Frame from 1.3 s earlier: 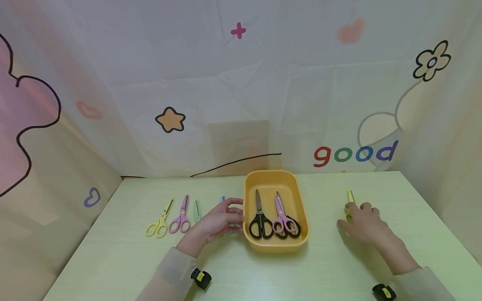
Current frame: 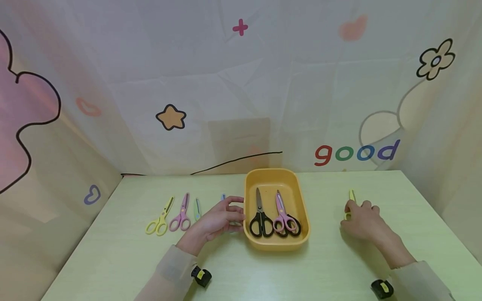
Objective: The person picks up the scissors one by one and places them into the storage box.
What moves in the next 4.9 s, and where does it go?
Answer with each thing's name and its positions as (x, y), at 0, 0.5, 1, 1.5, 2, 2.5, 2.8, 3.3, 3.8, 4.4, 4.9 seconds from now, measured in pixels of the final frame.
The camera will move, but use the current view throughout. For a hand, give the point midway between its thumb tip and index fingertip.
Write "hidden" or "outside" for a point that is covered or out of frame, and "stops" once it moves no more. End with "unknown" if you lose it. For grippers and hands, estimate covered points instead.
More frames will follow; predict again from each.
yellow scissors: (352, 201) (348, 199) (335, 190) (310, 187) (285, 191) (278, 198) (281, 203) (284, 205) (288, 208) stops
right hand: (340, 212) (337, 212) (324, 206) (301, 206) (279, 208) (275, 216) (276, 219) (276, 216) (282, 199) (302, 190) (301, 199)

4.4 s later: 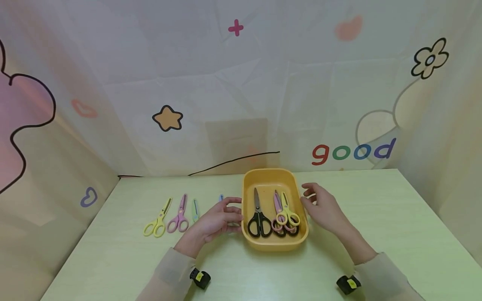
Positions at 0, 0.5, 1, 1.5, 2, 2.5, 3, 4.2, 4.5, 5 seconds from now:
blue scissors: (221, 198) (221, 198) (221, 198) (221, 198) (221, 198) (224, 206) (224, 206) (225, 188) (236, 185) (258, 189)
left hand: (246, 204) (246, 204) (245, 205) (236, 205) (235, 217) (236, 220) (238, 220) (240, 202) (249, 200) (269, 207)
right hand: (300, 189) (299, 198) stops

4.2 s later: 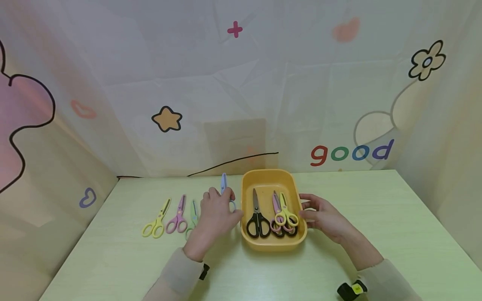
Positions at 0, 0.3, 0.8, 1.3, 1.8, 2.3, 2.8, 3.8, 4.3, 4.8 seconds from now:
blue scissors: (224, 189) (234, 186) (257, 189) (262, 202) (259, 205) (258, 203) (258, 202) (258, 213) stops
green scissors: (195, 217) (195, 217) (195, 217) (195, 217) (195, 217) (195, 217) (195, 217) (195, 217) (195, 217) (195, 205)
left hand: (239, 203) (248, 201) (268, 208) (275, 210) (271, 215) (273, 215) (272, 210) (254, 206) (234, 205) (219, 213)

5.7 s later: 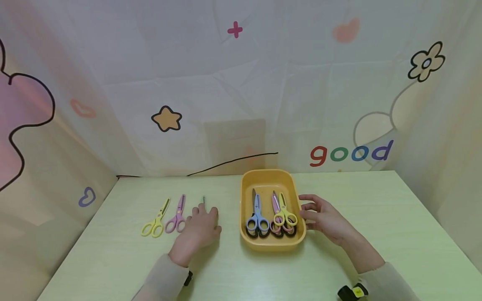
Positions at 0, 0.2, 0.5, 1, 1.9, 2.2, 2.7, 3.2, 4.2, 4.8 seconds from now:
green scissors: (203, 203) (207, 203) (208, 204) (207, 206) (211, 199) (216, 193) (231, 189) (252, 190) (260, 204) (258, 204)
left hand: (222, 216) (225, 215) (223, 215) (220, 218) (225, 210) (228, 207) (242, 203) (260, 206) (270, 212) (268, 215)

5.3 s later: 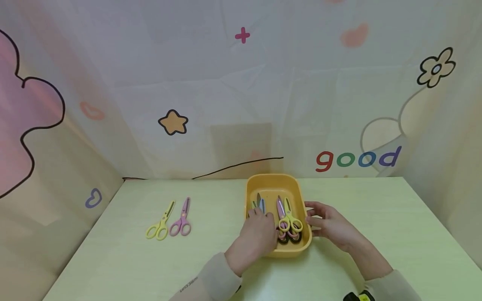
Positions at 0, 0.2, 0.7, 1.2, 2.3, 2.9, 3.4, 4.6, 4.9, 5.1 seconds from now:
green scissors: (255, 207) (255, 207) (257, 212) (260, 219) stops
pink scissors: (183, 217) (183, 217) (183, 217) (183, 217) (186, 207) (189, 208) (201, 207) (209, 207) stops
left hand: (271, 220) (273, 218) (271, 213) (254, 206) (208, 217) (207, 219) (217, 219) (221, 218) stops

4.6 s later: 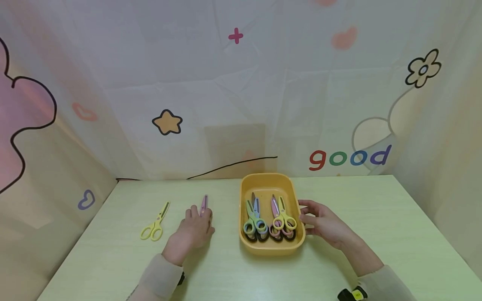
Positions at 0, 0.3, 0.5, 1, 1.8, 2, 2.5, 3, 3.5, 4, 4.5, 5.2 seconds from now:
pink scissors: (204, 207) (204, 207) (205, 207) (206, 204) (222, 192) (228, 189) (247, 187) (260, 200) (257, 205) (255, 205) (255, 201) (254, 213)
left hand: (216, 217) (216, 218) (216, 219) (219, 214) (237, 204) (241, 201) (258, 201) (269, 210) (268, 216) (269, 214) (271, 214) (248, 212)

